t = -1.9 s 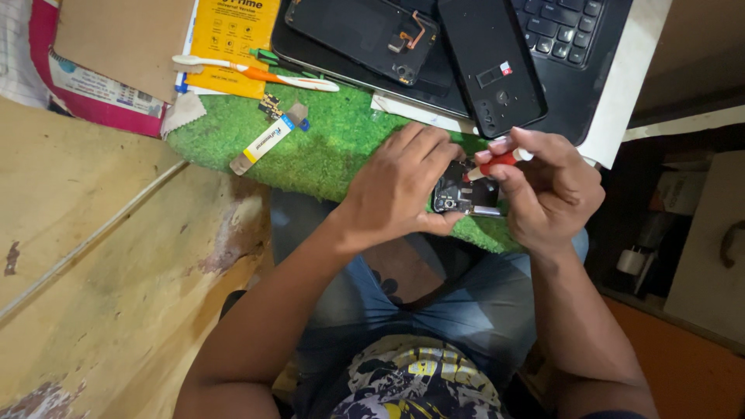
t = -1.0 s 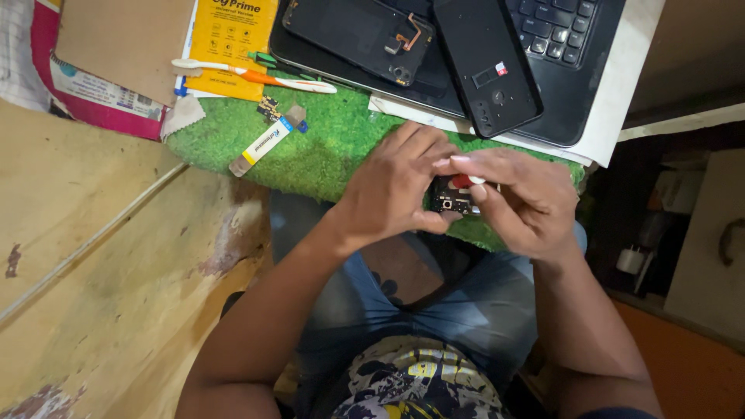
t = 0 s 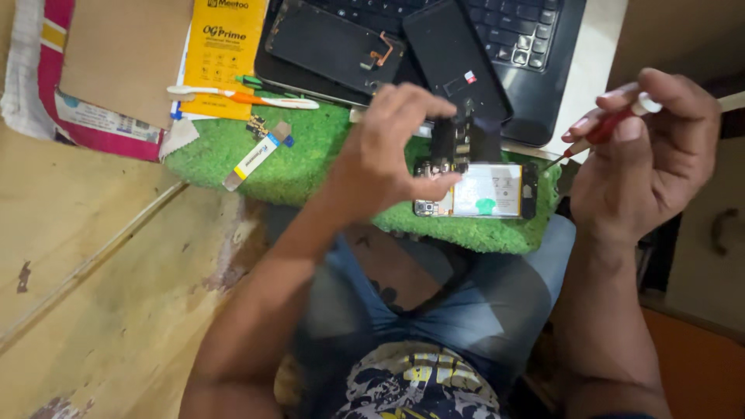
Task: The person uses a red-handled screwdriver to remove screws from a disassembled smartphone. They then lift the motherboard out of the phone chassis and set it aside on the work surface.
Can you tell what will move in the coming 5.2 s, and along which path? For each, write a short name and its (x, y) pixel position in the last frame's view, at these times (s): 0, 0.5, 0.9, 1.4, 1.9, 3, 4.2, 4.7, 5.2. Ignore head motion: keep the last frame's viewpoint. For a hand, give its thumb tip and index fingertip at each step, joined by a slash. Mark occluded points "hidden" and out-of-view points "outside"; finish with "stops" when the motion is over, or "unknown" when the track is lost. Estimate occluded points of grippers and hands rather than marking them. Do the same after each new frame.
red-handled screwdriver: (603, 130) hidden hidden hidden hidden (581, 81) (470, 153) (468, 161) (489, 175)
opened smartphone chassis: (476, 191) (476, 191) (476, 191) (476, 191) (476, 191) (476, 191) (406, 171) (407, 175) (433, 193)
black motherboard plate: (463, 141) (470, 62) (458, 44) (458, 40) (472, 10) (369, 60) stops
white phone battery: (487, 191) (487, 191) (487, 191) (487, 191) (487, 191) (487, 191) (416, 180) (417, 189) (437, 209)
left hand: (454, 179)/(447, 111) (477, 40)/(464, 33) (461, 1)/(449, 27) (453, 8)/(443, 21) (458, 5)/outside (333, 83)/(343, 71) (377, 186)/(389, 105) (375, 172)/(406, 102) (408, 175)/(430, 115)
right hand: (627, 116)/(635, 92) (495, 64)/(508, 36) (474, 27)/(488, 44) (465, 11)/(484, 32) outside (582, 100)/(569, 46) (477, 159)/(477, 141) (453, 196)/(472, 165) (453, 212)/(460, 176)

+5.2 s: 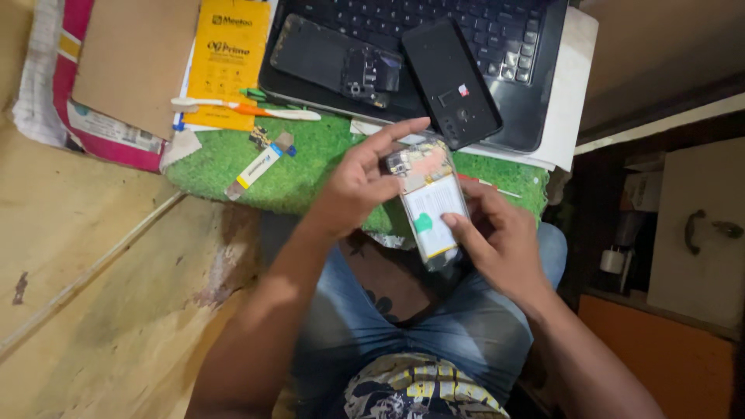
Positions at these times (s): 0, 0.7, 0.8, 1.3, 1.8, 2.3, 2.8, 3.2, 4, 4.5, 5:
opened smartphone chassis: (428, 200) (444, 204) (443, 205) (445, 210) (444, 209) (445, 216) (443, 210) (445, 212) (450, 210) (445, 212) (432, 205)
white phone battery: (434, 215) (438, 227) (437, 227) (443, 233) (442, 233) (446, 241) (445, 241) (445, 241) (446, 235) (443, 227) (433, 219)
small white sticker: hidden hidden hidden (438, 194) (440, 193) (443, 199) (442, 198) (443, 196) (448, 207) (514, 183) (491, 212)
left hand: (403, 184)/(423, 128) (441, 206)/(449, 175) (441, 208)/(449, 175) (446, 214)/(449, 192) (446, 213)/(447, 185) (446, 220)/(447, 183) (447, 218)/(446, 183) (445, 216)/(447, 181) (446, 216)/(450, 177) (442, 209)/(444, 180) (431, 201)/(436, 168)
right hand: (446, 220)/(452, 186) (455, 196)/(464, 177) (451, 196)/(457, 178) (453, 199)/(458, 191) (453, 199)/(461, 190) (455, 201)/(464, 193) (450, 206)/(463, 199) (450, 202)/(465, 192) (455, 219)/(462, 207) (519, 188)/(525, 188) (497, 215)/(509, 210)

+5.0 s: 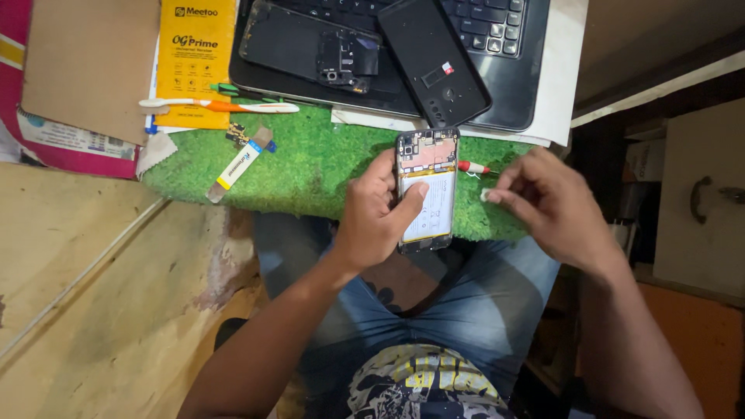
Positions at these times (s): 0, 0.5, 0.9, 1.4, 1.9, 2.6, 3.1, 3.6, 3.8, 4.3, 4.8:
opened smartphone chassis: (426, 191) (426, 191) (426, 191) (433, 177) (429, 190) (433, 204) (433, 221) (433, 226) (437, 228) (437, 236) (434, 235)
white phone battery: (427, 206) (429, 206) (429, 206) (443, 191) (441, 197) (440, 216) (438, 222) (438, 225) hidden hidden hidden
small white sticker: (487, 194) (509, 115) stops
left hand: (425, 187)/(428, 152) (425, 186)/(433, 155) (424, 188)/(427, 153) (422, 200)/(415, 144) (427, 240)/(410, 125) (432, 253)/(431, 138) (432, 252)/(446, 157) (433, 253)/(451, 159) (437, 259)/(456, 160) (442, 255)/(467, 169) (437, 253)/(467, 165)
right hand: (494, 196)/(506, 190) (513, 115)/(533, 116) (524, 120)/(542, 118) (435, 231)/(454, 190) (442, 245)/(451, 229) (437, 258)/(452, 252) (436, 262)/(447, 261) (437, 263)/(450, 265) (440, 263)/(451, 265) (434, 268)/(450, 271) (433, 264)/(445, 274)

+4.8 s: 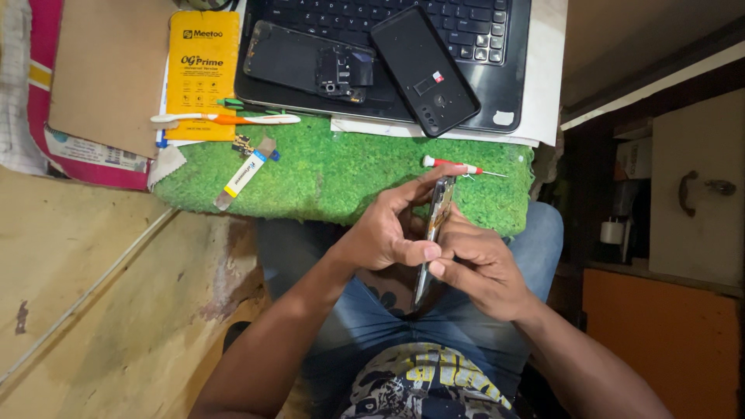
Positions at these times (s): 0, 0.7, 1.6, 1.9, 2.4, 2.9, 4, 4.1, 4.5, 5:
opened smartphone chassis: (433, 236) (434, 240) (440, 248) (440, 249) (441, 249) (441, 253) (373, 205) (369, 204) stops
white phone battery: hidden hidden hidden hidden hidden (432, 295) (505, 197) (507, 194) (482, 199) (455, 205)
left hand: (436, 253)/(461, 168) (437, 257)/(462, 174) (440, 273)/(469, 180) (442, 270)/(471, 181) (441, 272)/(470, 183) (439, 274)/(469, 186) (351, 202)/(387, 122) (347, 201)/(384, 120) (343, 195)/(378, 112) (339, 194)/(377, 113)
right hand: (433, 265)/(445, 274) (434, 268)/(450, 276) (443, 285)/(463, 290) (444, 284)/(463, 290) (445, 286)/(463, 292) (449, 289)/(467, 296) (507, 200)/(514, 180) (509, 196)/(510, 174) (471, 220)/(459, 194) (422, 241)/(429, 193)

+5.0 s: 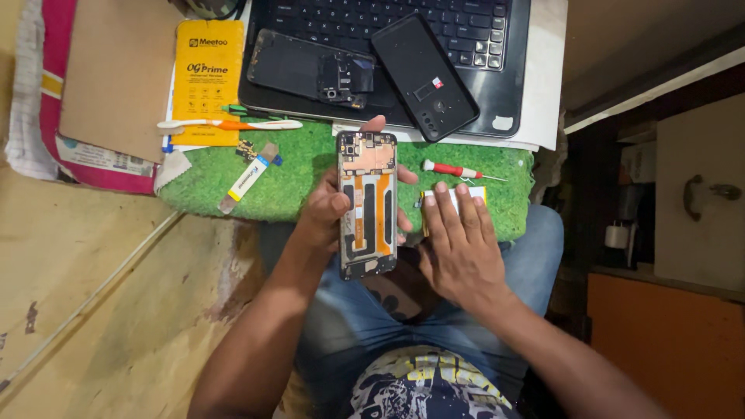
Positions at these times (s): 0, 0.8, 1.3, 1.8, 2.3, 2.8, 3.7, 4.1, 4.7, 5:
opened smartphone chassis: (368, 205) (402, 194) (408, 188) (442, 222) (430, 213) (429, 214) (445, 235) (447, 237) (442, 235) (442, 233)
white phone battery: (456, 209) (462, 198) (439, 193) stops
left hand: (340, 198)/(379, 118) (358, 177)/(421, 149) (366, 165)/(436, 154) (406, 198)/(456, 190) (385, 190)/(450, 187) (384, 190)/(449, 189) (421, 240)/(444, 184) (427, 250)/(451, 186) (420, 236)/(449, 183) (417, 229)/(444, 180)
right hand: (425, 245)/(431, 197) (411, 247)/(443, 188) (437, 243)/(474, 179) (450, 208)/(538, 145) (489, 202)/(496, 189) (478, 217)/(487, 199) (471, 220)/(480, 205) (472, 219)/(482, 208) (469, 220)/(481, 210) (467, 228)/(480, 224)

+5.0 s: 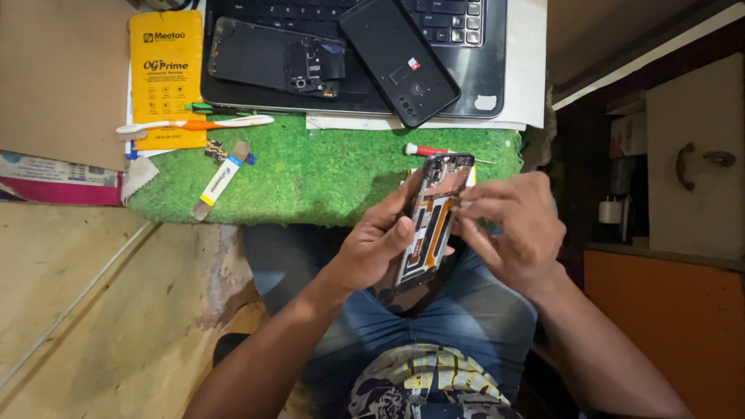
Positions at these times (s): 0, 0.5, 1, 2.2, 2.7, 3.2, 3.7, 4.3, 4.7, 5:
opened smartphone chassis: (432, 221) (428, 213) (429, 215) (446, 237) (445, 235) (447, 234) (445, 236) (446, 238) (445, 246) (445, 247)
left hand: (405, 219)/(431, 167) (391, 204)/(432, 162) (385, 201)/(433, 161) (425, 247)/(448, 182) (436, 245)/(451, 181) (431, 246)/(450, 176) (443, 253)/(452, 180) (419, 241)/(441, 167) (428, 251)/(449, 173) (432, 250)/(453, 173)
right hand: (458, 214)/(470, 209) (459, 209)/(467, 189) (458, 220)/(462, 206) (455, 227)/(465, 214) (459, 218)/(466, 207) (453, 225)/(459, 211) (457, 224)/(462, 214) (464, 216)/(481, 181) (458, 213)/(476, 170) (457, 211)/(478, 168)

